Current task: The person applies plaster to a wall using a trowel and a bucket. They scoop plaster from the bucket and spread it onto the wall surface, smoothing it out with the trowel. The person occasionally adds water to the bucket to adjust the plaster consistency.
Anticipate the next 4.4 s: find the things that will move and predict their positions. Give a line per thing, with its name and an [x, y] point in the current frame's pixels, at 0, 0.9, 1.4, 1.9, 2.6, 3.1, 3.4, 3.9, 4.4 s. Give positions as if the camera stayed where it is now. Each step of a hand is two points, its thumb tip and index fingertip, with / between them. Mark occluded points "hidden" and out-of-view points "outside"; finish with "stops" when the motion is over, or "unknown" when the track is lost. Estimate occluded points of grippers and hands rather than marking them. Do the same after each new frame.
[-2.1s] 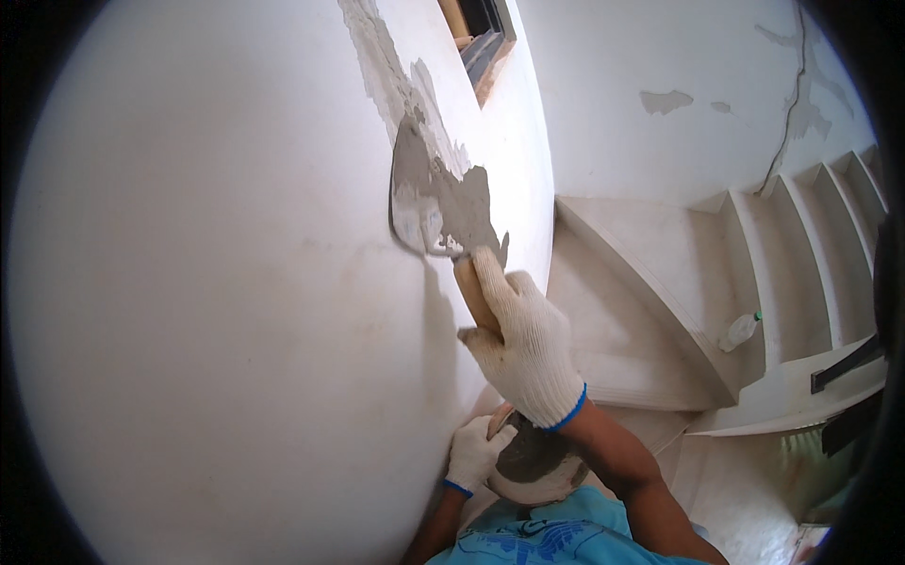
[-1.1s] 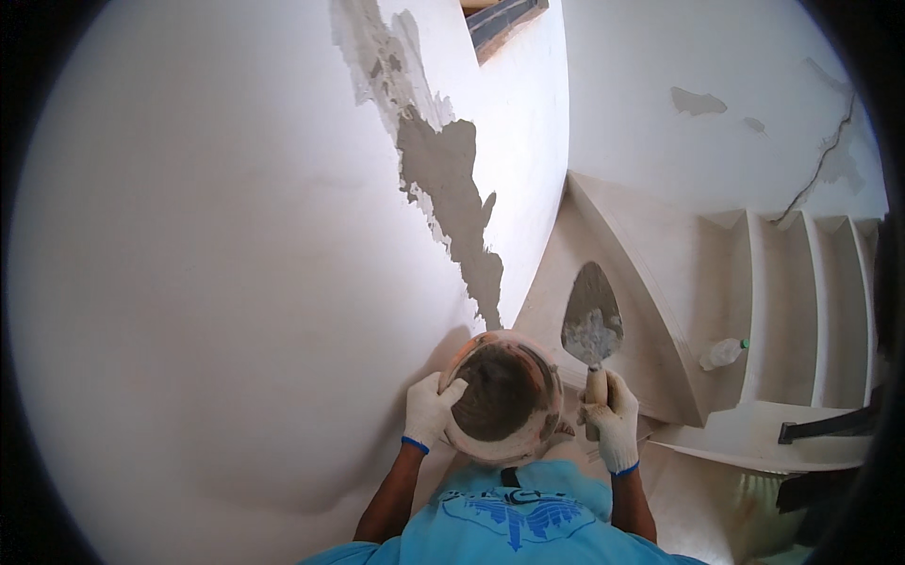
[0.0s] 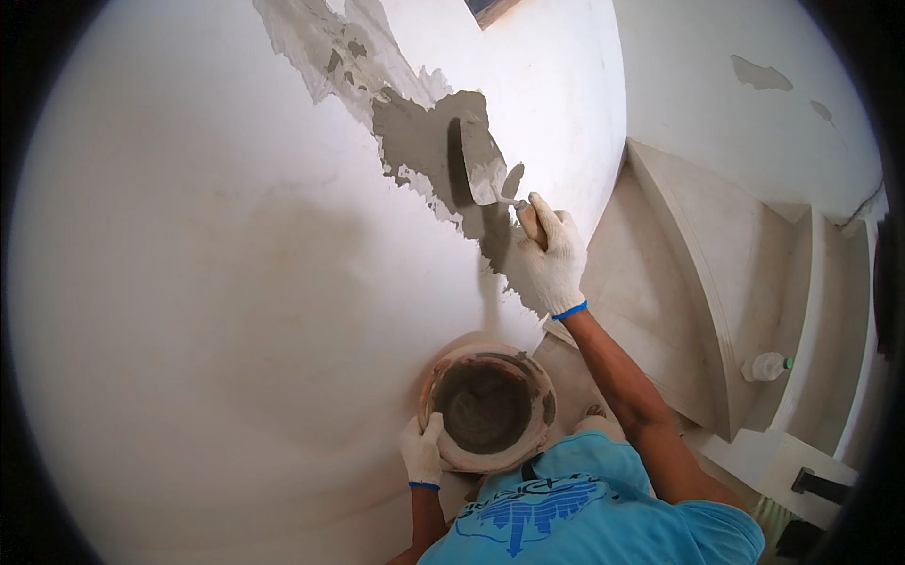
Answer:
pointed metal trowel with wooden handle: [488, 178] [460, 184] [491, 172] [475, 188] [459, 200] [459, 202] [488, 280] [570, 291] [514, 261]
orange plaster bucket: [486, 405] [489, 405] [487, 407] [486, 407] [489, 403] [488, 401] [485, 401] [501, 391] [500, 391]
left hand: [436, 414]/[439, 420] [439, 411]/[441, 422] [437, 415]/[439, 420] [435, 414]/[438, 421] [438, 411]/[442, 419] [437, 410]/[440, 416] [436, 409]/[440, 415] [454, 396]/[457, 407] [456, 397]/[459, 408]
right hand: [521, 240]/[533, 196] [503, 247]/[508, 205] [516, 238]/[530, 197] [506, 253]/[518, 210] [503, 260]/[505, 218] [504, 261]/[507, 220] [542, 314]/[535, 277] [589, 346]/[595, 302] [538, 326]/[543, 285]

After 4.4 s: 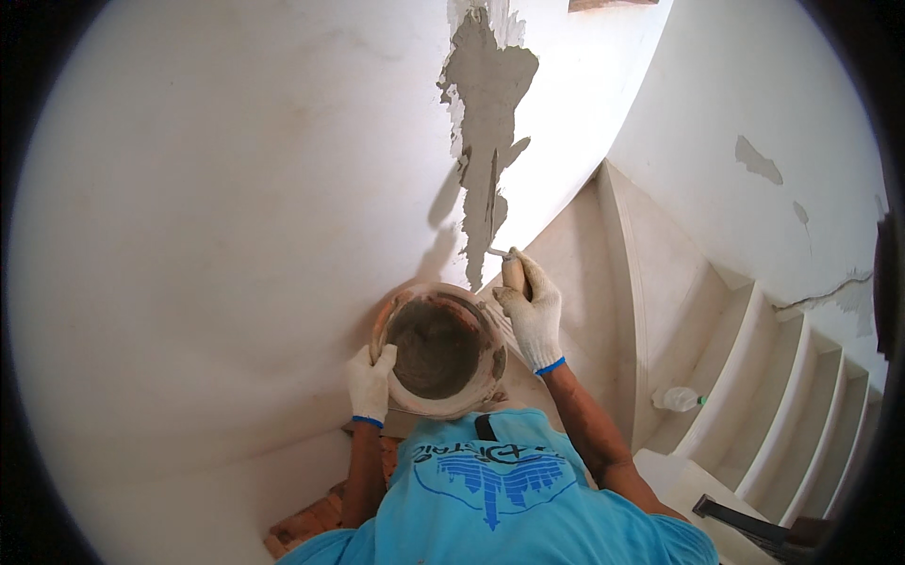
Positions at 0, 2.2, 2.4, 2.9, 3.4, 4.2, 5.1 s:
pointed metal trowel with wooden handle: [492, 223] [446, 205] [428, 246] [499, 387] [480, 366] [468, 369] [474, 380]
orange plaster bucket: [438, 350] [422, 372] [426, 371] [454, 359] [457, 363] [459, 370] [456, 348]
left hand: [392, 346]/[391, 359] [393, 346]/[384, 353] [398, 343]/[387, 349] [428, 332]/[418, 334] [441, 335]/[429, 331] [452, 344]/[445, 333] [425, 315]/[417, 321]
right hand: [499, 292]/[512, 255] [446, 281]/[468, 265] [445, 319]/[459, 296] [535, 436]/[543, 409] [510, 395]/[515, 389] [489, 389]/[492, 388] [497, 439]/[484, 418]

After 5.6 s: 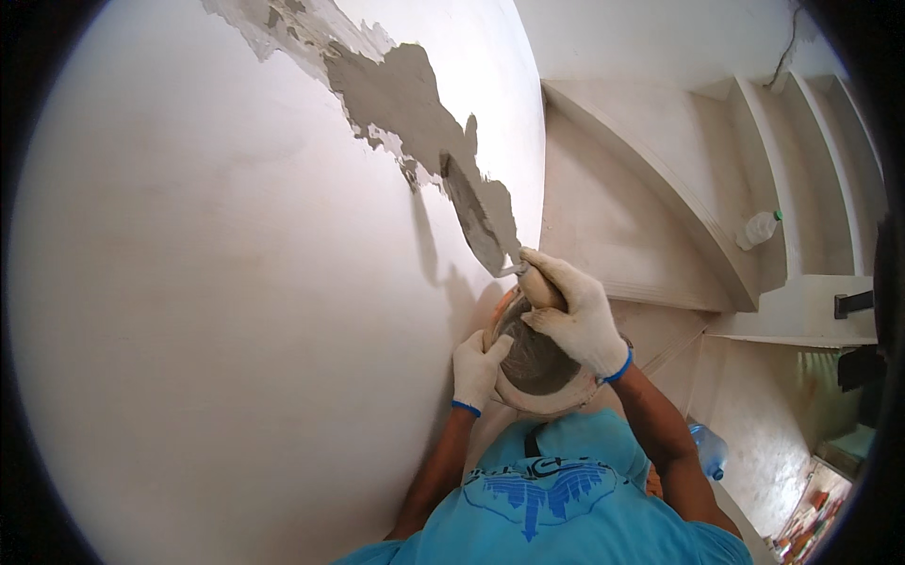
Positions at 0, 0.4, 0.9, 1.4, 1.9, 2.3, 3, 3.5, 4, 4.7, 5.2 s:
pointed metal trowel with wooden handle: [484, 236] [432, 213] [428, 211] [423, 203] [439, 209] [430, 206] [426, 212] [427, 213] [440, 206] [447, 223] [448, 226]
right hand: [536, 313]/[527, 252] [493, 284]/[490, 223] [479, 284]/[476, 225] [486, 284]/[483, 220] [488, 286]/[485, 228] [483, 293]/[485, 228] [480, 296]/[478, 231] [477, 297]/[477, 232] [492, 291]/[491, 227] [501, 300]/[496, 239] [495, 304]/[494, 243]

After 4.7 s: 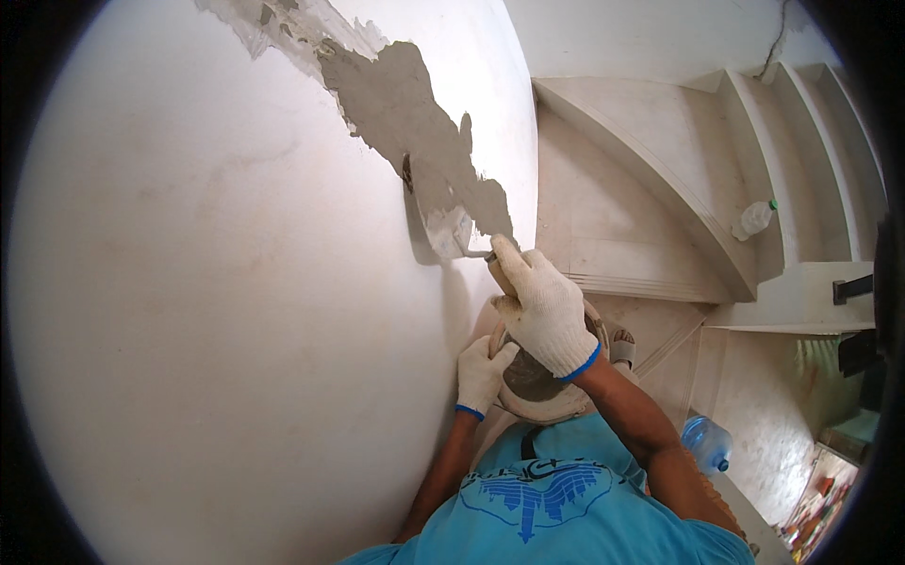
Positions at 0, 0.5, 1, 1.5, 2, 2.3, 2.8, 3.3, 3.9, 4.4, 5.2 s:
pointed metal trowel with wooden handle: [444, 223] [445, 226] [442, 221] [434, 215] [431, 213] [452, 231] [400, 184] [415, 208] [409, 201] [423, 223] [437, 240]
left hand: [512, 345]/[508, 352] [512, 345]/[506, 354] [514, 343]/[501, 357] [512, 343]/[505, 354] [512, 344]/[504, 355] [513, 345]/[505, 356] [509, 352]/[494, 360] [506, 350]/[502, 345] [501, 349]/[501, 334] [498, 344]/[498, 329] [501, 348]/[501, 336]
right hand: [502, 300]/[495, 237] [496, 305]/[493, 241] [496, 302]/[492, 239] [495, 299]/[490, 234] [493, 296]/[487, 235] [504, 304]/[499, 243] [465, 281]/[458, 203] [475, 300]/[471, 226] [469, 297]/[466, 222] [479, 309]/[478, 246] [483, 322]/[479, 265]

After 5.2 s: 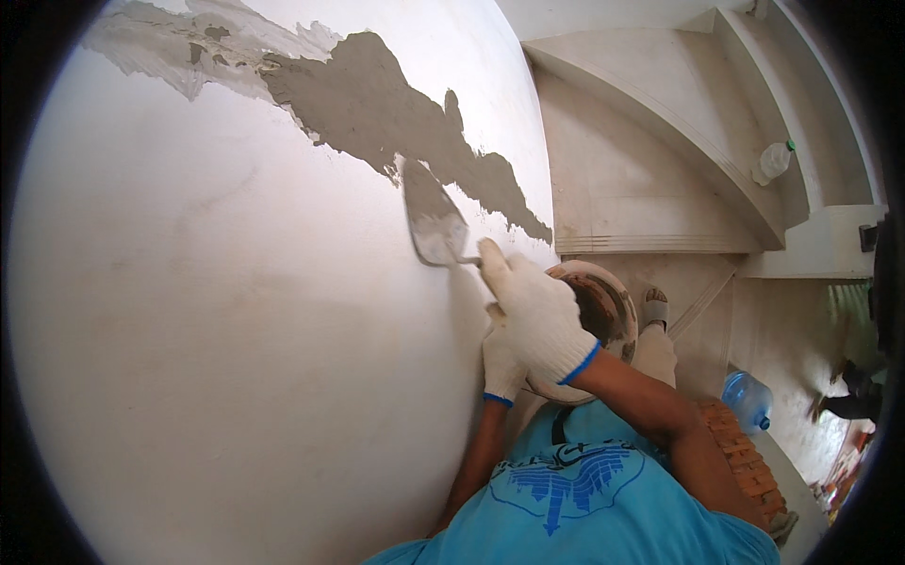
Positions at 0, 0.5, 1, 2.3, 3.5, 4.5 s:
pointed metal trowel with wooden handle: [438, 230] [432, 224] [373, 182] [387, 170] [419, 190] [405, 181]
left hand: [527, 328]/[525, 314] [523, 333]/[529, 316] [533, 329]/[511, 307] [532, 328]/[527, 334] [530, 330]/[525, 315] [527, 330]/[525, 314]
right hand: [499, 308]/[486, 250] [498, 307]/[488, 238] [453, 270]/[436, 196] [465, 248]/[447, 179] [483, 274]/[470, 201] [473, 268]/[461, 201]

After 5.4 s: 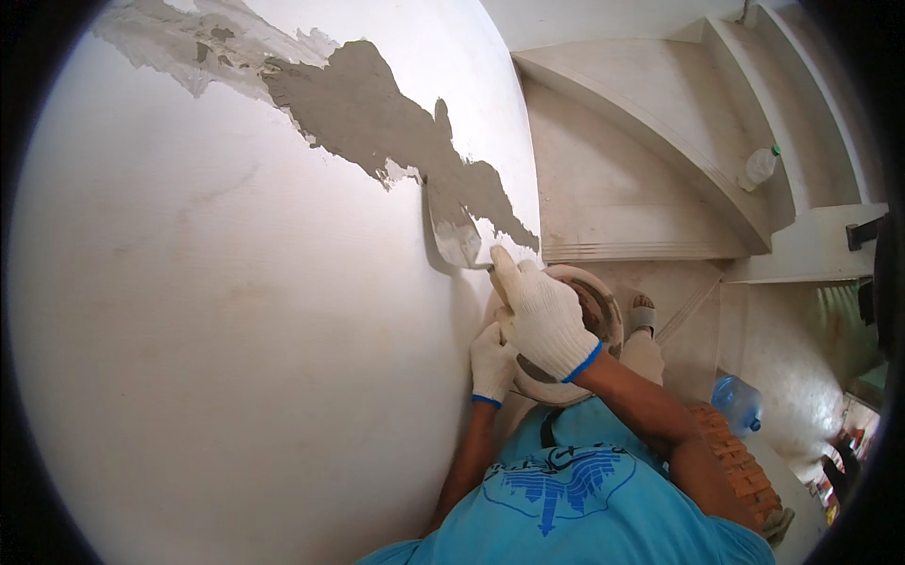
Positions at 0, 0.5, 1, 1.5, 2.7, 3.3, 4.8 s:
pointed metal trowel with wooden handle: [455, 234] [486, 269] [604, 296] [610, 291] [629, 252] [665, 213] [601, 290]
orange plaster bucket: [559, 335] [560, 335] [562, 331] [568, 316] [580, 271] [580, 252] [590, 271]
left hand: [516, 334]/[516, 327] [524, 332]/[519, 332] [525, 326]/[518, 339] [525, 318]/[523, 329] [541, 286]/[533, 296] [532, 265]/[521, 277] [542, 271]/[536, 272]
right hand: [506, 311]/[498, 253] [532, 332]/[523, 279] [635, 361]/[621, 322] [655, 343]/[634, 318] [700, 300]/[671, 263] [753, 246]/[721, 195] [644, 335]/[644, 310]

